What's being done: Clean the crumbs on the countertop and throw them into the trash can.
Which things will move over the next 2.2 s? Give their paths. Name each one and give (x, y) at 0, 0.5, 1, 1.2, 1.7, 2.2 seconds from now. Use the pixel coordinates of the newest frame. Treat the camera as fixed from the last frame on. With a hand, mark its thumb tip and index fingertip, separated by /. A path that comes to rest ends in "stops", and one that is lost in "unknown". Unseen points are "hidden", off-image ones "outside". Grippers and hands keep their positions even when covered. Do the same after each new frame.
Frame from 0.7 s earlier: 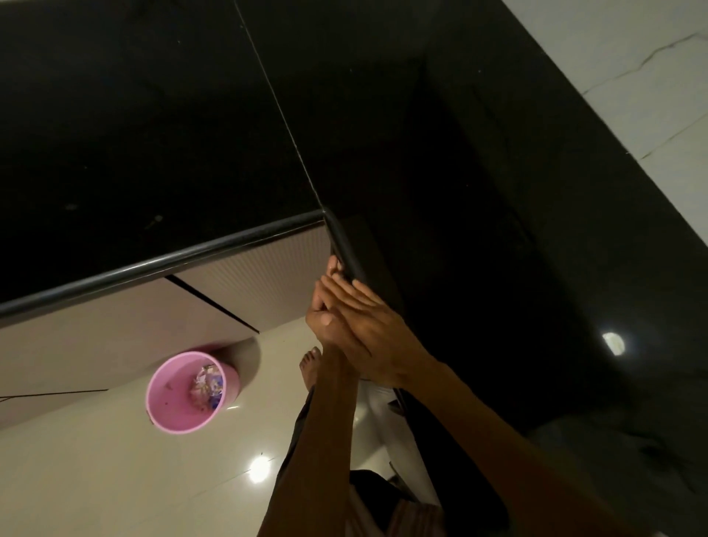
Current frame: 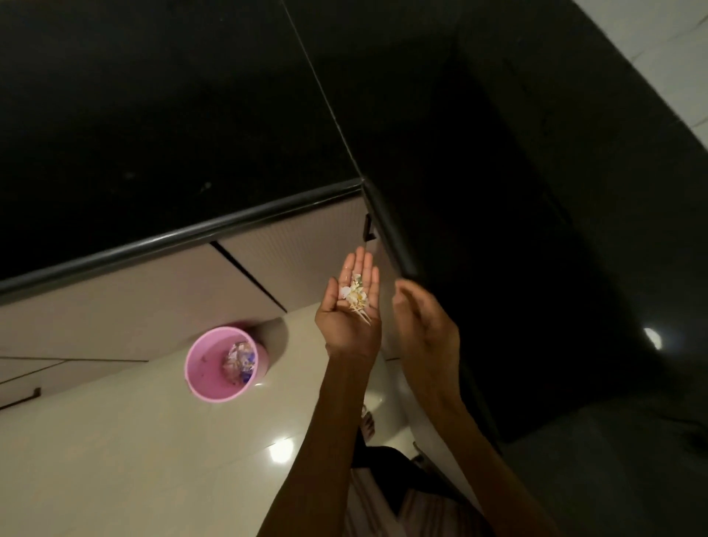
bunch of crumbs and small scraps: (355, 298) (302, 362) (200, 428) (178, 434) (198, 385) (213, 371)
left hand: (338, 280)/(361, 256) (285, 339)/(307, 309) (186, 407)/(205, 377) (164, 413)/(183, 385) (185, 377)/(205, 365) (200, 370)/(206, 363)
right hand: (394, 299)/(392, 283) (323, 322)/(317, 305) (212, 389)/(194, 382) (191, 399)/(175, 388) (203, 368)/(197, 369) (217, 361)/(214, 366)

